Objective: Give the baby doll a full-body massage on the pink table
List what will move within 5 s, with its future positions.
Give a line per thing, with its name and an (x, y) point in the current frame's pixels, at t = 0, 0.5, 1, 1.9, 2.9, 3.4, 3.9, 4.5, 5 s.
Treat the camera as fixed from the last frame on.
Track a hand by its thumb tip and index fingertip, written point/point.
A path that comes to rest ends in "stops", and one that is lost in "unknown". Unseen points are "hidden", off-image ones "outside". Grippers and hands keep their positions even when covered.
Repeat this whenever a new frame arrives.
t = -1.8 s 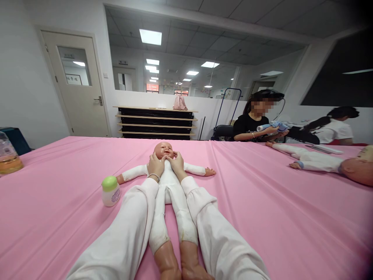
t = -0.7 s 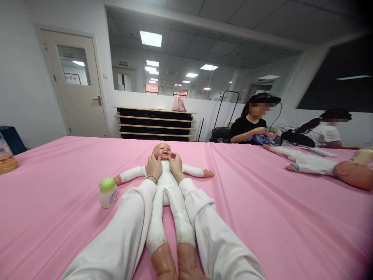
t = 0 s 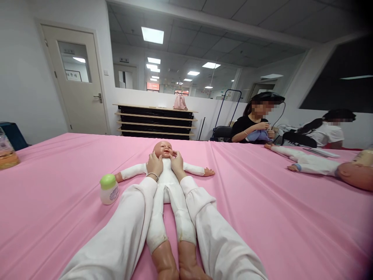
right hand: (171, 155)/(172, 151) (168, 155)/(172, 152) (166, 155)/(171, 151) (169, 155)/(171, 151) (181, 180)/(178, 175) (173, 190)/(166, 192) (162, 201)/(155, 201) (146, 174)/(145, 172) (151, 170)/(146, 167)

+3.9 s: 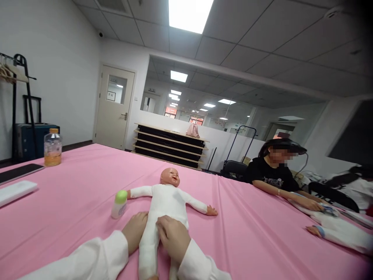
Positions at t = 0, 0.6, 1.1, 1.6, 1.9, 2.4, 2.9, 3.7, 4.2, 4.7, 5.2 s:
small lotion bottle with green cap: (119, 205) (119, 205) (119, 205) (119, 205) (123, 203) (112, 194) (124, 197) (132, 208) (133, 209) (137, 217) (136, 218)
left hand: (152, 226)/(154, 221) (146, 225)/(152, 225) (140, 224)/(149, 217) (124, 205)/(116, 190) (127, 208)/(123, 195) (120, 195)/(110, 194) (123, 206)/(113, 189) (127, 213)/(124, 196) (129, 214)/(130, 202) (129, 219)/(133, 210) (132, 225)/(136, 211)
right hand: (160, 227)/(153, 225) (151, 197)/(150, 195) (156, 194)/(152, 190) (151, 194)/(144, 194) (149, 195)/(142, 195) (149, 195)/(143, 195) (150, 195)/(143, 196) (149, 192)/(135, 201) (148, 192)/(138, 199) (147, 194)/(138, 201) (146, 196)/(138, 201)

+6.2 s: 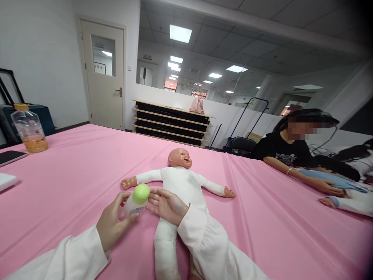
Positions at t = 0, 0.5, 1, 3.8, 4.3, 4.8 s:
small lotion bottle with green cap: (137, 201) (131, 204) (123, 196) stops
left hand: (138, 211)/(133, 197) (138, 208)/(133, 192) (125, 199)/(113, 180) (177, 199)/(187, 191) (177, 197)/(186, 191) (170, 196)/(176, 181)
right hand: (156, 190)/(149, 191) (155, 191)/(147, 192) (155, 191)/(147, 193) (179, 183)/(175, 176) unknown

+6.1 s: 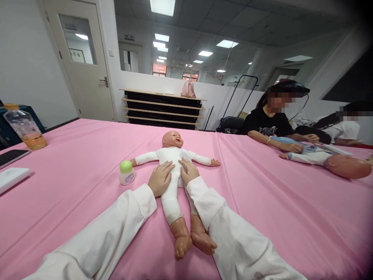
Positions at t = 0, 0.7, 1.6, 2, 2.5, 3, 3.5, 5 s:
left hand: (170, 174)/(175, 166) (168, 174)/(174, 166) (166, 173)/(172, 173) (166, 174)/(174, 174) (190, 166)/(194, 166) (170, 167)/(174, 164) (188, 166)/(190, 167) (175, 164)/(180, 164)
right hand: (182, 168)/(178, 161) (182, 169)/(177, 162) (179, 152)/(176, 149) (188, 159)/(186, 155) (189, 158)/(188, 154) (190, 162)/(185, 159) (166, 154)/(164, 156) (180, 153)/(176, 154)

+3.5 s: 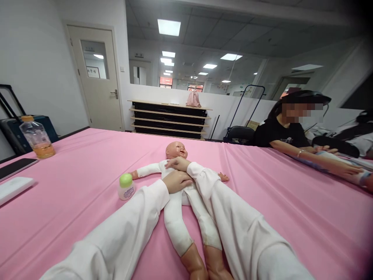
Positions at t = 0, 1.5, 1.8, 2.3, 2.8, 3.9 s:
left hand: (192, 182)/(194, 183) (177, 179)/(183, 178) (191, 183)/(197, 186) (170, 178)/(175, 174) (170, 177)/(175, 174) (155, 169)/(157, 164)
right hand: (168, 167)/(166, 169) (183, 166)/(179, 166) (173, 167)/(170, 169) (190, 169)/(188, 165) (190, 170)/(190, 166) unknown

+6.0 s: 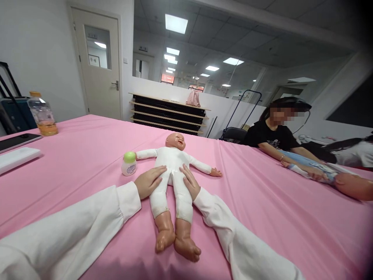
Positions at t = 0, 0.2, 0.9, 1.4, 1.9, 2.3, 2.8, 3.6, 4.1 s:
left hand: (161, 176)/(167, 168) (164, 184)/(171, 176) (162, 188)/(171, 186) (161, 187)/(170, 183) (164, 204)/(173, 207) (161, 185)/(170, 178) (164, 195)/(170, 200) (152, 171)/(153, 164) (164, 191)/(170, 198)
right hand: (180, 177)/(177, 168) (177, 192)/(170, 183) (177, 204)/(169, 191) (179, 194)/(170, 183) (176, 217)/(168, 213) (177, 198)/(169, 186) (173, 216)/(167, 210) (182, 188)/(176, 178) (178, 205)/(169, 205)

